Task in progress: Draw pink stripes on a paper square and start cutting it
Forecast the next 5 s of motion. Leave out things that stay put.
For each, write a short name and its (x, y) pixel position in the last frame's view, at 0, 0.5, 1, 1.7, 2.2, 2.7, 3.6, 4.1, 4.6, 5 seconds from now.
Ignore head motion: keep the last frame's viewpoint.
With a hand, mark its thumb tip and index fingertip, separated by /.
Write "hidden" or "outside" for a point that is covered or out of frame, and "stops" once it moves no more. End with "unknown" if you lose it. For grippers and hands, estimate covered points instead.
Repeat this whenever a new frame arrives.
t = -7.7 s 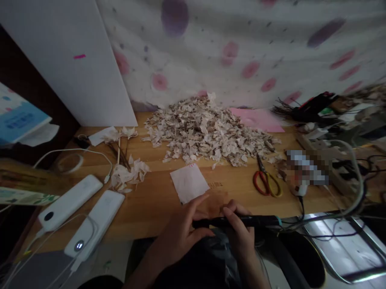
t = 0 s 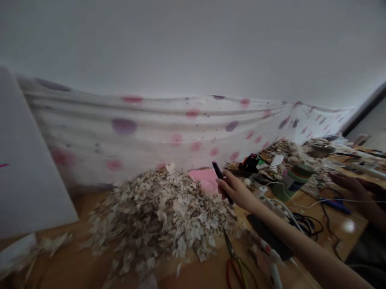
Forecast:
black marker with pink end: (223, 182) (185, 267) outside outside outside outside outside outside outside outside
right hand: (215, 179)/(218, 182) (179, 275)/(177, 287) outside outside outside outside outside outside outside outside

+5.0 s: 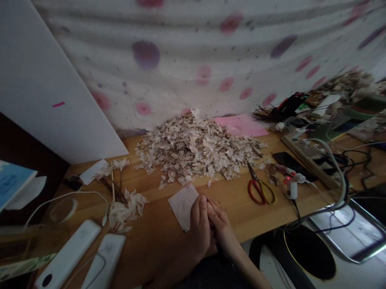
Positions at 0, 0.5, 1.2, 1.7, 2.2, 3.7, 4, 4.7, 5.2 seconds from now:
black marker with pink end: (208, 211) (205, 212) (211, 221) (230, 231) (240, 223) (223, 201) stops
white paper square: (182, 204) (182, 204) (182, 204) (182, 204) (182, 204) (188, 208) (187, 207) (190, 202) (186, 203)
red and yellow handled scissors: (258, 185) (258, 185) (258, 185) (258, 185) (258, 185) (256, 183) (266, 190) (224, 254) (214, 255)
left hand: (205, 197)/(212, 204) (192, 186)/(201, 195) (208, 203)/(218, 213) (230, 252)/(231, 254) (231, 247)/(237, 241) (180, 213)/(176, 216) (175, 211)/(169, 206) (188, 211)/(183, 208) (191, 212)/(185, 212)
right hand: (205, 203)/(197, 206) (221, 204)/(196, 206) (218, 202)/(199, 215) (243, 201)/(227, 204) (236, 208)/(229, 219) (256, 190)/(261, 192) (264, 199)/(261, 199) (243, 269)/(224, 260) (224, 273)/(208, 253)

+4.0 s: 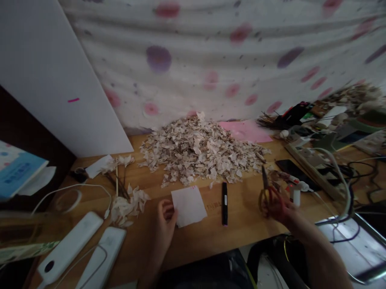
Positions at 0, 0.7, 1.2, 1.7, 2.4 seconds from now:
red and yellow handled scissors: (268, 195) (224, 256) (215, 255) (213, 251) (210, 245)
left hand: (176, 209)/(170, 204) (189, 210)/(184, 207) (192, 211)/(186, 211) (193, 217)/(189, 216) (193, 218)/(188, 216)
right hand: (266, 203)/(263, 204) (241, 271)/(222, 261) (222, 273)/(207, 254) (215, 262)/(204, 255) (207, 244)/(206, 260)

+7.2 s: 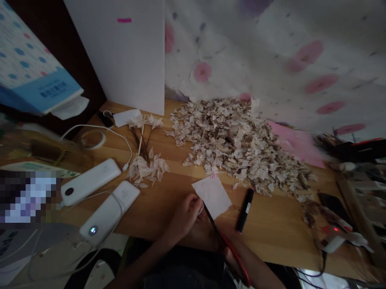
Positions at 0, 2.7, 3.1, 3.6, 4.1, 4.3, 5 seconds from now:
white paper square: (212, 196) (210, 195) (224, 217) (232, 219) (226, 222) (225, 221) (224, 219)
red and yellow handled scissors: (222, 239) (223, 239) (223, 238) (241, 240) (241, 237) (242, 236) (239, 234)
left hand: (204, 199)/(202, 206) (220, 174)/(212, 182) (243, 193)/(226, 199) (247, 203)/(233, 205) (239, 212)/(230, 212) (237, 212)/(230, 208) (240, 206)/(229, 206)
right hand: (222, 248)/(214, 244) (214, 284)/(208, 230) (213, 270)/(215, 234) (220, 287)/(231, 235) (218, 271)/(233, 230) (221, 260)/(238, 236) (221, 251)/(233, 237)

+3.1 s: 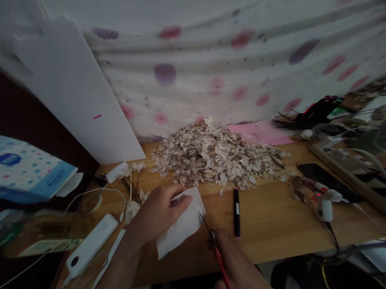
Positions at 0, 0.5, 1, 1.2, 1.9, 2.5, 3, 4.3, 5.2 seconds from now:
white paper square: (182, 222) (193, 221) (196, 227) (198, 227) (199, 226) (200, 221) (200, 222) (200, 234) (194, 233)
red and yellow handled scissors: (216, 249) (226, 242) (224, 239) (224, 237) (225, 236) (226, 238) (225, 237) (228, 242) (236, 244)
left hand: (191, 196)/(184, 207) (199, 203)/(195, 210) (202, 213)/(201, 218) (203, 214)/(203, 214) (204, 209)/(205, 213) (205, 210)/(206, 215) (204, 208)/(200, 217) (211, 224)/(211, 227) (205, 223)/(194, 230)
right hand: (214, 287)/(208, 247) outside/(219, 241) (207, 280)/(219, 235) (207, 267)/(223, 239) (210, 260)/(222, 243) (213, 260)/(228, 246) (221, 254)/(230, 248) (219, 266)/(231, 246) (230, 256)/(231, 247)

